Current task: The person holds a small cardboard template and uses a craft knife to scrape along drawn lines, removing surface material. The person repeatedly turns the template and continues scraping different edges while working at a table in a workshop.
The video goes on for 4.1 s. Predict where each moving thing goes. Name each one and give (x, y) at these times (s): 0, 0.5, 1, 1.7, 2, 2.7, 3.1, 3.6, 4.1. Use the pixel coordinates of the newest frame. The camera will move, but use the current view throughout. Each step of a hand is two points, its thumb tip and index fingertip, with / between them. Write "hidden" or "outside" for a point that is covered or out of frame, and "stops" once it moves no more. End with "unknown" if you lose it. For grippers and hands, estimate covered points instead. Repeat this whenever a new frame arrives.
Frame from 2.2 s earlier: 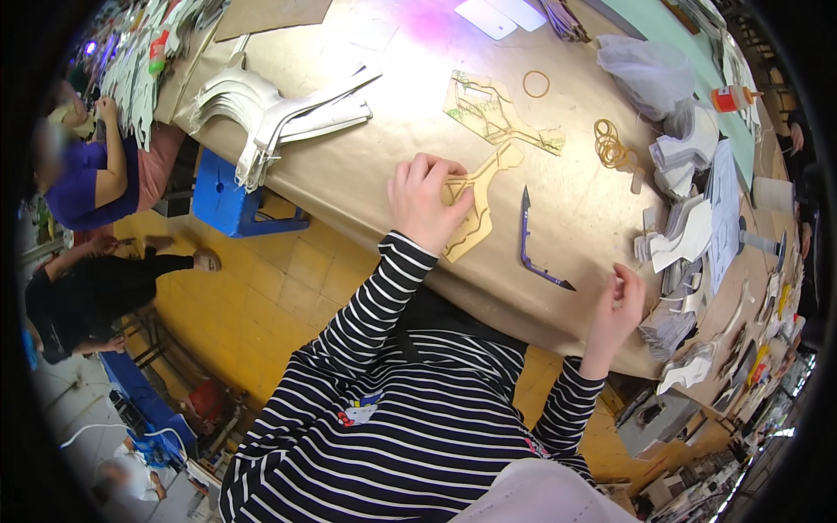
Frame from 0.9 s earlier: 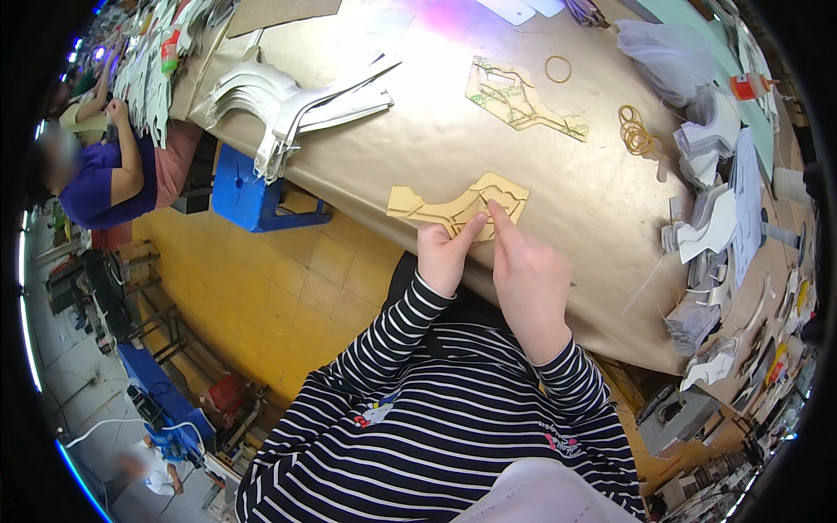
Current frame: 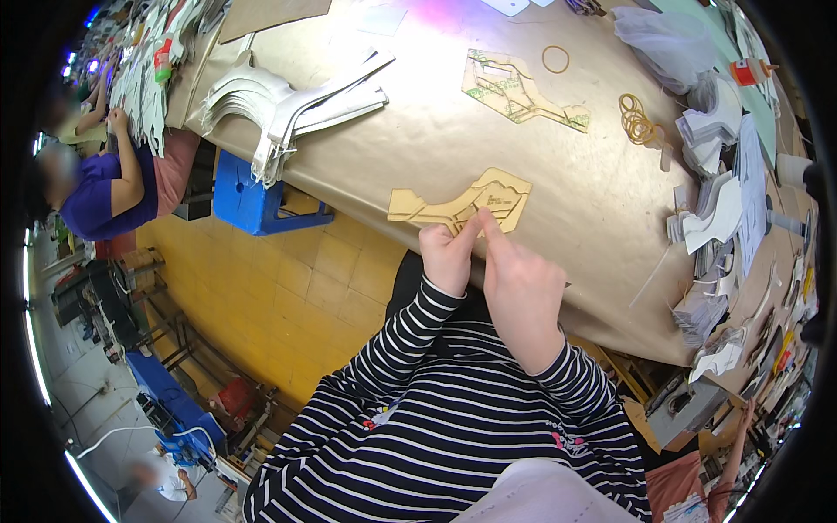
tan slotted cardboard template: (471, 203) (470, 202) (468, 201) (475, 208) (478, 207) (457, 223) (448, 235) (451, 244) (450, 244)
purple craft knife: hidden hidden hidden (542, 245) (512, 238) (487, 239) (470, 240) (471, 250) (468, 255)
left hand: (478, 213)/(481, 228) (478, 215)/(485, 213) (475, 220)/(483, 213) (487, 217)/(493, 210) (492, 224)/(490, 237) (474, 221)/(471, 211) (473, 233)/(468, 207) (462, 244)/(463, 208) (472, 234)/(466, 220)
right hand: (491, 257)/(483, 216) (504, 251)/(492, 223) (503, 255)/(491, 220) (538, 261)/(535, 231) (523, 263)/(516, 239) (502, 261)/(493, 236) (475, 261)/(490, 245) (475, 263)/(490, 249) (473, 264)/(492, 255)

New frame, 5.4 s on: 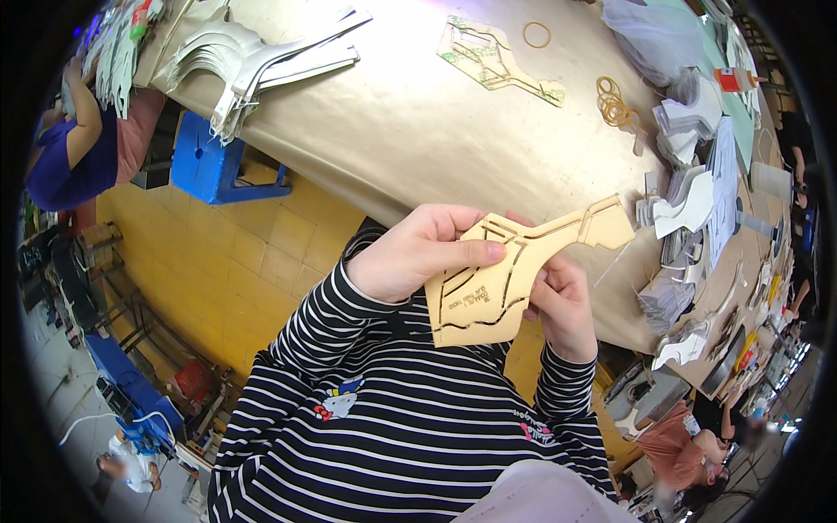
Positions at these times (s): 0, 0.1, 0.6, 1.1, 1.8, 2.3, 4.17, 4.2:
tan slotted cardboard template: (507, 268) (505, 269) (505, 296) (512, 301) (502, 294) (506, 303) stops
left hand: (503, 247)/(519, 241) (505, 247)/(516, 245) (508, 283)/(517, 278) (517, 289)/(529, 266) (499, 281)/(514, 267) (498, 293)/(520, 273) (498, 293)/(516, 284) (500, 289)/(516, 284)
right hand: (518, 273)/(504, 226) (518, 269)/(509, 219) (517, 299)/(492, 262) (517, 302)/(500, 266) (507, 310)/(487, 261) (506, 310)/(489, 289) stops

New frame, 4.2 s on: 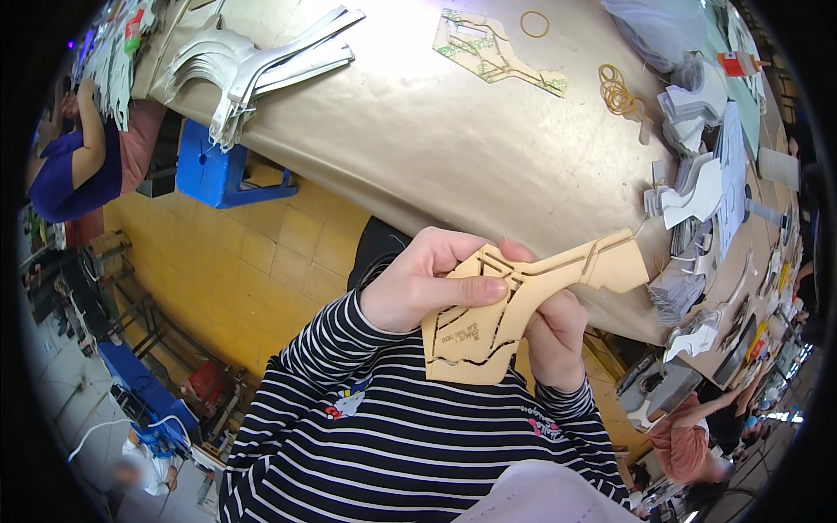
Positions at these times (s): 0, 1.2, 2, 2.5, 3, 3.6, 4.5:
tan slotted cardboard template: (507, 301) (517, 287) (514, 290) (488, 231) (474, 269) (520, 278) (517, 294)
purple craft knife: hidden hidden hidden (524, 259) (512, 266) (539, 267) (581, 270)
left hand: (504, 282)/(521, 276) (514, 265)/(528, 254) (510, 271)/(528, 260) (478, 213)/(484, 204) (479, 237)/(506, 206) (509, 252)/(521, 263) (513, 262)/(512, 282)
right hand: (511, 304)/(490, 276) (522, 280)/(503, 235) (520, 284)/(498, 242) (523, 281)/(508, 227) (505, 265)/(483, 248) (527, 263)/(504, 240) (522, 287)/(503, 259)

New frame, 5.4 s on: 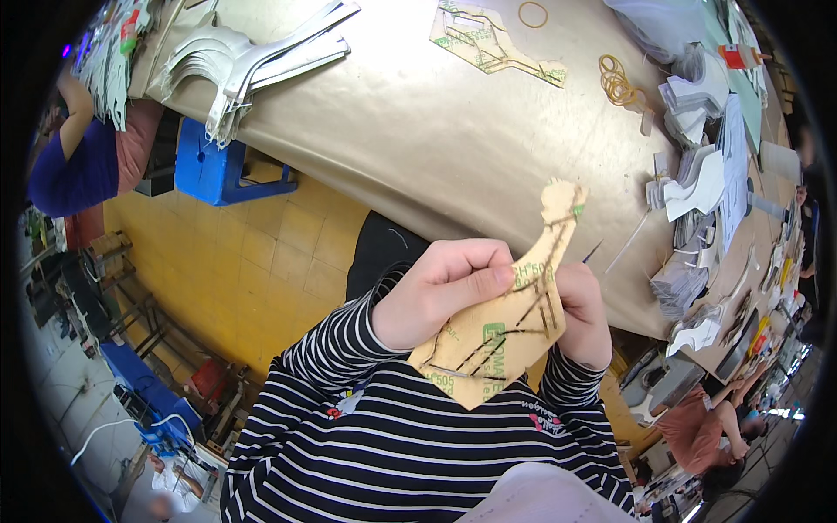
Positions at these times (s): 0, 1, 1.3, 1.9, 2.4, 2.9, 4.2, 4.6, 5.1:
tan slotted cardboard template: (507, 314) (513, 302) (522, 300) (521, 307) (524, 296) (504, 236) (512, 182) (402, 150) (427, 180)
purple craft knife: (587, 258) hidden hidden hidden hidden (575, 248) (587, 206) (555, 211) (511, 217)
left hand: (513, 270)/(508, 301) (492, 263)/(495, 291) (503, 269)/(505, 297) (503, 267)/(506, 296) (506, 262)/(508, 290) (494, 228)/(486, 219) (384, 268)/(497, 185) (441, 174)/(455, 145) (472, 205)/(478, 188)
right hand: (524, 297)/(506, 290) (520, 289)/(507, 279) (532, 280)/(521, 268) (532, 287)/(518, 270) (530, 272)/(514, 268) (528, 240)/(549, 206) (566, 179)/(552, 174) (504, 204)/(497, 179) (510, 221)/(493, 218)

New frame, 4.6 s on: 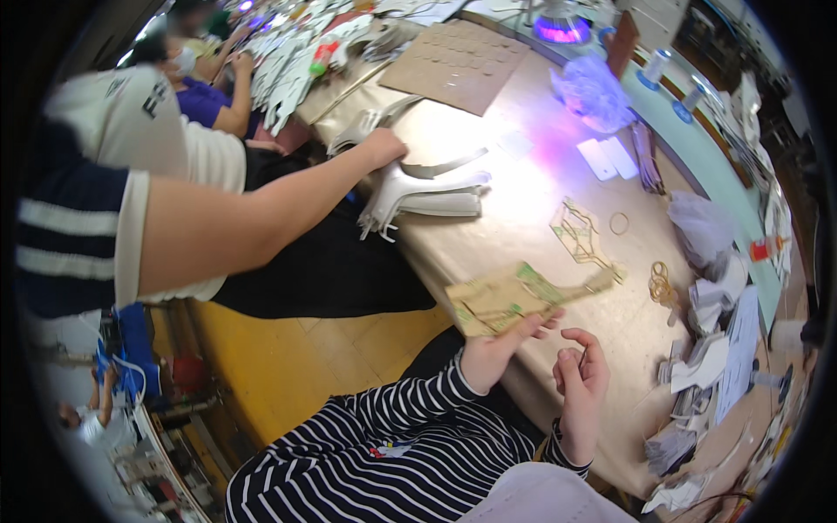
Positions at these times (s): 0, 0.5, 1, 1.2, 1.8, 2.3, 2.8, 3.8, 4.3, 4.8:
tan slotted cardboard template: (517, 295) (525, 320) (531, 327) (535, 338) (523, 321) (531, 337) (518, 312) (516, 321) (523, 332) (532, 332)
purple craft knife: (593, 361) (566, 359) (561, 350) (561, 344) (554, 347) (551, 341) (554, 342) (552, 343) (550, 337) (555, 328)
left hand: (536, 319)/(548, 304) (545, 345)/(551, 335) (545, 348)/(550, 329) (544, 346)/(546, 325) (541, 342)/(540, 322) (544, 332)/(541, 321) (541, 333)/(536, 316) (537, 333)/(535, 309) (539, 330)/(542, 312) (539, 322)/(538, 312)
right hand: (562, 351)/(563, 334) (566, 360)/(554, 356) (566, 359)/(557, 353) (561, 354)/(554, 348) (558, 358)/(551, 348) (551, 351)/(547, 339) (557, 354)/(553, 344) (555, 358)/(547, 350) (555, 350)/(550, 332) (552, 342)/(555, 327)

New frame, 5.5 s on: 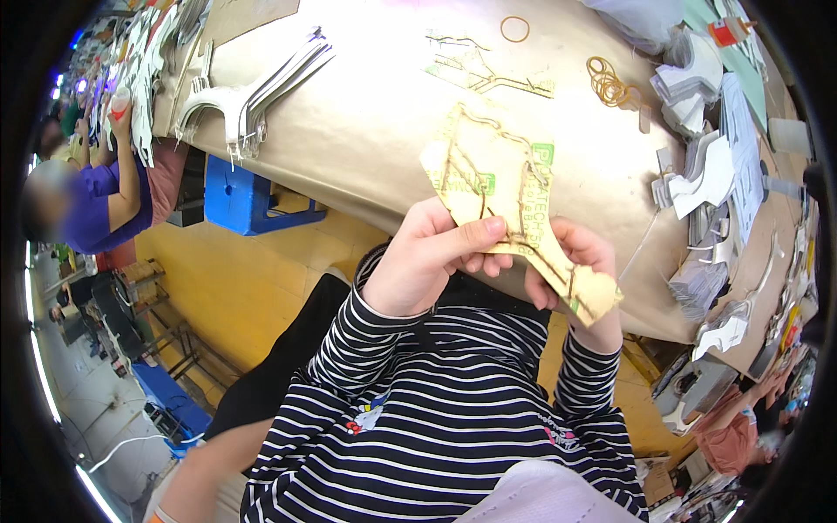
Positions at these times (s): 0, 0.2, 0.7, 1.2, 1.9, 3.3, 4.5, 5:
tan slotted cardboard template: (507, 203) (518, 205) (507, 190) (507, 184) (517, 165) (500, 219) (517, 217) (528, 254)
left hand: (497, 216)/(514, 226) (505, 229)/(520, 235) (508, 230)/(520, 232) (507, 232)/(520, 232) (512, 229)/(530, 220) (478, 253)/(496, 251) (506, 245)/(522, 257) (512, 290)/(521, 283)
right hand: (539, 265)/(518, 232) (545, 259)/(518, 233) (536, 237)/(513, 232) (526, 225)/(508, 213) (530, 216)/(522, 203) (517, 265)/(487, 276) (519, 268)/(524, 242) (533, 296)/(506, 291)

